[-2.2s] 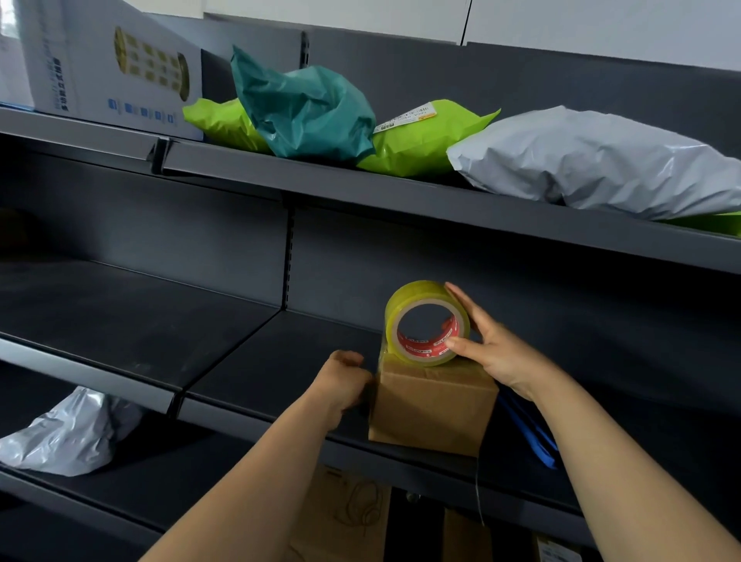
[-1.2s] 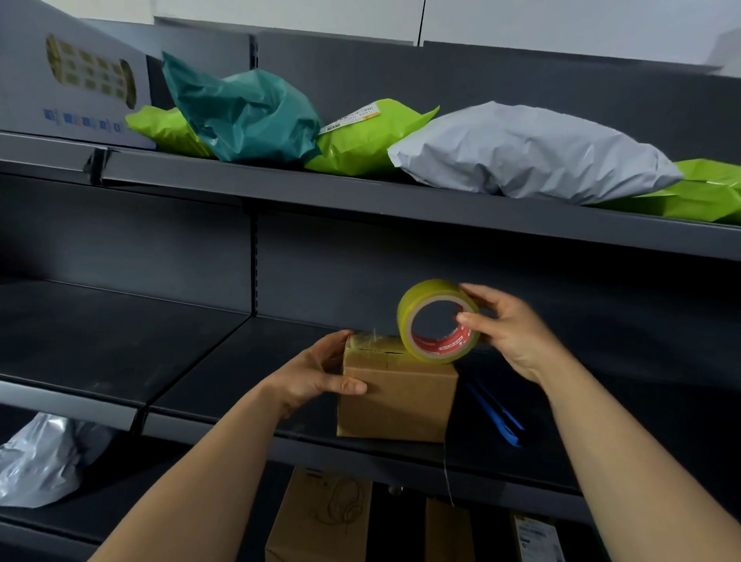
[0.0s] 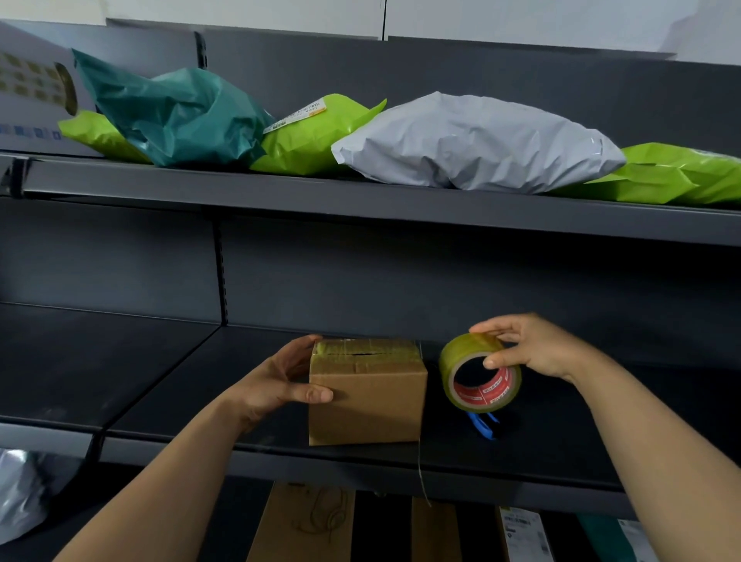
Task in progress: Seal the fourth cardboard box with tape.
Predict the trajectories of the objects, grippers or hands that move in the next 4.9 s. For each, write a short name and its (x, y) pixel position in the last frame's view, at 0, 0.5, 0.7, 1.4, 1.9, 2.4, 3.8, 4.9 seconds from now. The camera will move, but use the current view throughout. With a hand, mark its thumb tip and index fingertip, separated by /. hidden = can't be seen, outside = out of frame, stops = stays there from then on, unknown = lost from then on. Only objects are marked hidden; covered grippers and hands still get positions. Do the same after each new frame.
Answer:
yellow tape roll: (480, 372) (477, 384) (477, 384) (480, 386) (480, 383) (484, 384) (421, 332) (399, 365)
small cardboard box with white label: (367, 392) (367, 392) (368, 392) (373, 393) (365, 391) (366, 390) (318, 379) (317, 384)
left hand: (331, 405)/(331, 343) (337, 409)/(331, 340) (361, 366)/(331, 313) (399, 375)/(381, 338) (428, 391)/(420, 344) (438, 376)/(417, 333) (318, 366)/(304, 310) (361, 336)/(333, 310)
right hand: (485, 372)/(469, 335) (482, 381)/(467, 346) (480, 381)/(466, 345) (484, 380)/(467, 346) (484, 378)/(467, 344) (485, 379)/(469, 344) (421, 324)/(413, 302) (394, 356)/(389, 336)

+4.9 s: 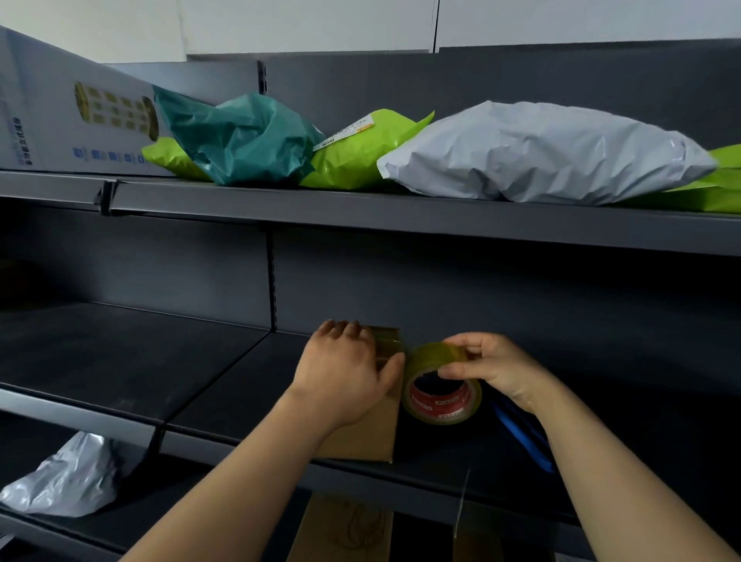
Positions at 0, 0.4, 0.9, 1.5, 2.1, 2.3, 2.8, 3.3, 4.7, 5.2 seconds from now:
yellow tape roll: (441, 384) (445, 388) (469, 334) (481, 371) (462, 407) (467, 409) (485, 411) (494, 333) (440, 400) (422, 427)
small cardboard box with white label: (357, 396) (356, 396) (388, 375) (344, 398) (341, 398) (349, 402) (363, 401) (390, 372) (369, 378) (376, 367)
left hand: (402, 351)/(375, 322) (401, 391)/(409, 321) (392, 364)/(378, 302) (317, 401)/(321, 345) (319, 394)/(318, 337) (355, 355)/(354, 334) (406, 416)/(408, 338) (412, 365)/(400, 300) (406, 338)/(392, 322) (375, 332)/(380, 314)
right hand: (436, 373)/(432, 352) (437, 378)/(431, 354) (474, 332)/(471, 305) (485, 369)/(478, 340) (468, 400)/(461, 378) (465, 398)/(457, 378) (474, 398)/(466, 377) (501, 324)/(499, 303) (440, 388)/(443, 366) (447, 401)/(440, 383)

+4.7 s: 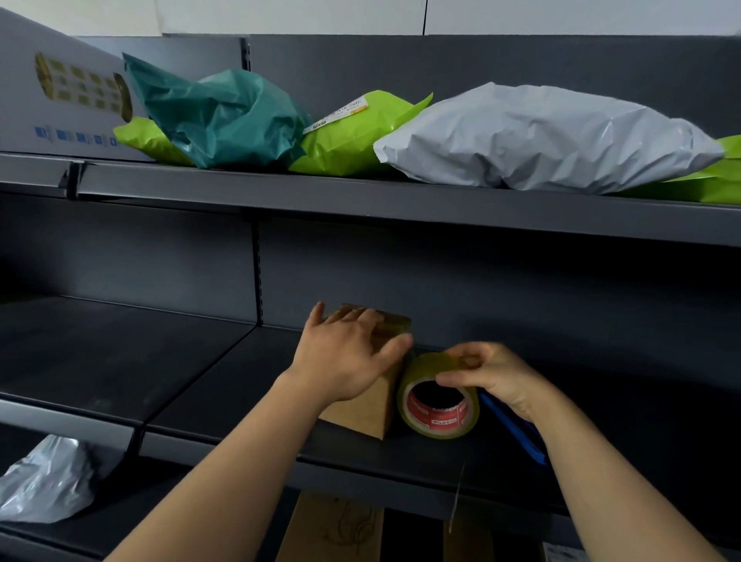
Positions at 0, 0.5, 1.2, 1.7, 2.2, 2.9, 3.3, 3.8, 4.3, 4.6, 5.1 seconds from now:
yellow tape roll: (439, 396) (421, 425) (421, 425) (421, 425) (393, 425) (380, 424) (386, 421) (385, 422) (382, 420) (381, 417) (348, 409)
small cardboard box with white label: (364, 374) (370, 362) (381, 364) (386, 359) (400, 360) (400, 360) (400, 360) (400, 360) (401, 359) (398, 358) (393, 359)
blue and black utility knife: (513, 428) (513, 428) (511, 417) (475, 328) (423, 323) (450, 328) (453, 342) (485, 410) (470, 414) stops
left hand: (401, 331)/(386, 315) (368, 325)/(372, 308) (366, 328)/(367, 314) (348, 326)/(359, 316) (368, 340)/(340, 338) (380, 353)/(363, 357) (379, 351)/(367, 353) (387, 346)/(365, 357) (383, 346)/(360, 346) (381, 341)/(367, 351) (347, 348)/(337, 356)
right hand: (435, 383)/(437, 360) (442, 396)/(435, 377) (499, 418)/(508, 397) (478, 354)/(471, 327) (411, 334)/(410, 316) (458, 336)/(435, 306) (452, 332)/(424, 313) (475, 420)/(465, 404) (402, 329)/(390, 310) (391, 323)/(386, 318) (391, 325)/(386, 317)

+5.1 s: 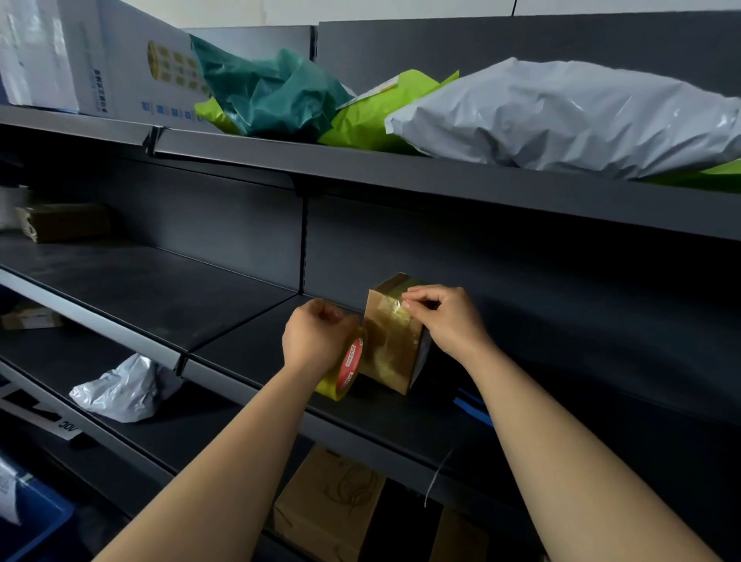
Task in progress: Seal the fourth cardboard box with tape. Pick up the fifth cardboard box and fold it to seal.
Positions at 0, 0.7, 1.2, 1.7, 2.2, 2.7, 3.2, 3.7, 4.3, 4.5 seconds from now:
yellow tape roll: (339, 364) (312, 322) (310, 342) (305, 348) stops
small cardboard box with white label: (396, 333) (390, 328) (384, 325) (387, 327) (393, 328) (396, 330) (399, 350) (422, 362) stops
left hand: (357, 316)/(346, 321) (341, 306)/(309, 266) (308, 302)/(285, 327) (348, 289)/(337, 300) (392, 310)/(383, 276) (371, 284)/(381, 281) (354, 298)/(360, 312) (386, 320)/(396, 326) (424, 315)/(428, 300) (490, 371)/(501, 360)
right hand: (403, 303)/(401, 295) (405, 293)/(406, 291) (398, 290)/(399, 287) (396, 294)/(399, 291) (398, 318)/(401, 297) (445, 303)/(422, 302) (462, 319)/(438, 327) (484, 331)/(469, 341) (543, 335)/(548, 337) (622, 413)/(615, 409)

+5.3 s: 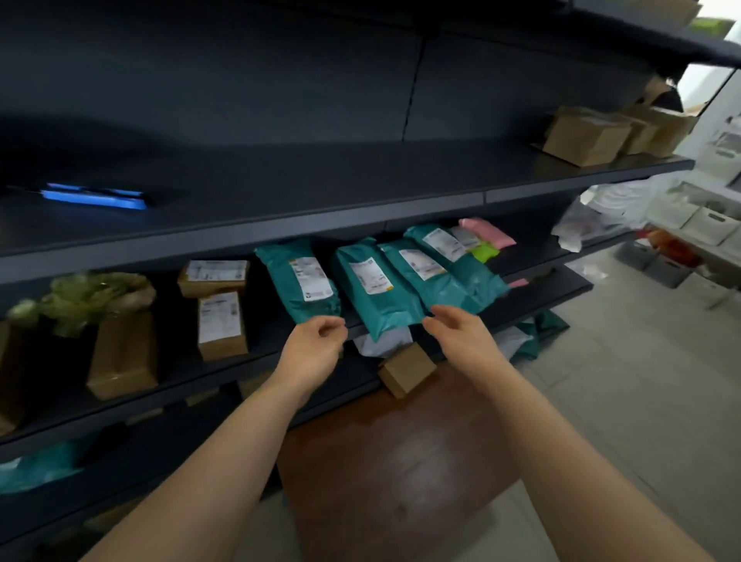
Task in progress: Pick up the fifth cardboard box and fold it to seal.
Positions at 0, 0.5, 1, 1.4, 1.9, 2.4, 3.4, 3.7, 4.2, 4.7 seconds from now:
plain brown cardboard box with loose flaps: (406, 370) (406, 370) (406, 370) (407, 368) (402, 378) (362, 394) outside outside outside outside
left hand: (344, 321)/(347, 317) (382, 351)/(385, 353) (398, 373)/(396, 375) (400, 376)/(397, 374) (391, 379)/(390, 379) (336, 392)/(330, 403) outside outside outside outside
right hand: (423, 316)/(430, 305) (449, 348)/(452, 343) (438, 363)/(438, 361) (424, 357)/(424, 353) (418, 362)/(414, 361) (377, 360)/(373, 354) (43, 174)/(28, 187) outside outside outside

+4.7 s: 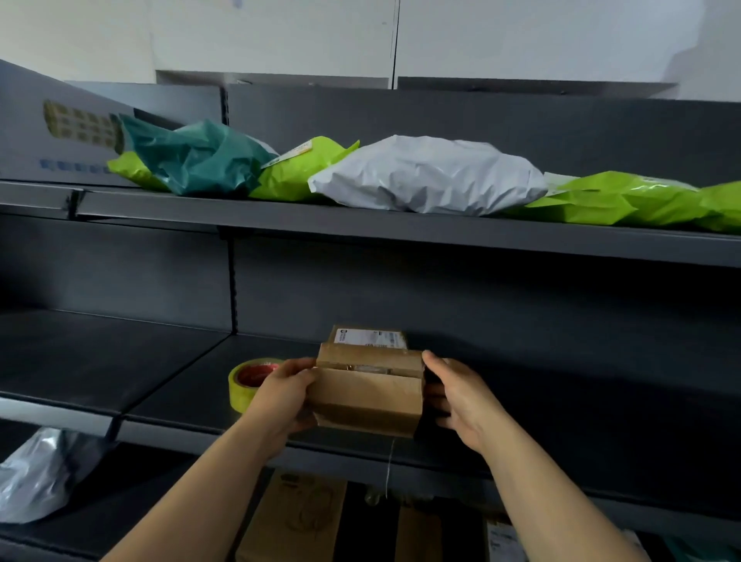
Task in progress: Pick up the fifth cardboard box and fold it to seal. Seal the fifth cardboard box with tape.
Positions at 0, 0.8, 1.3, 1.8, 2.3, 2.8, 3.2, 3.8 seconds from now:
yellow tape roll: (257, 384) (257, 384) (257, 384) (257, 384) (257, 384) (257, 384) (257, 385) (233, 369)
plain brown cardboard box with loose flaps: (367, 389) (361, 395) (361, 394) (365, 394) (367, 394) (346, 390) stops
left hand: (316, 371)/(317, 364) (326, 347)/(321, 350) (325, 348)/(318, 358) (330, 364)/(321, 350) (322, 349)/(312, 353) (214, 329)/(216, 333) (188, 383)/(195, 379) (181, 375)/(191, 375)
right hand: (418, 354)/(414, 365) (403, 358)/(398, 342) (402, 351)/(397, 342) (394, 364)/(394, 345) (397, 345)/(401, 323) (298, 316)/(306, 301) (256, 380)/(261, 362) (222, 366)/(229, 363)

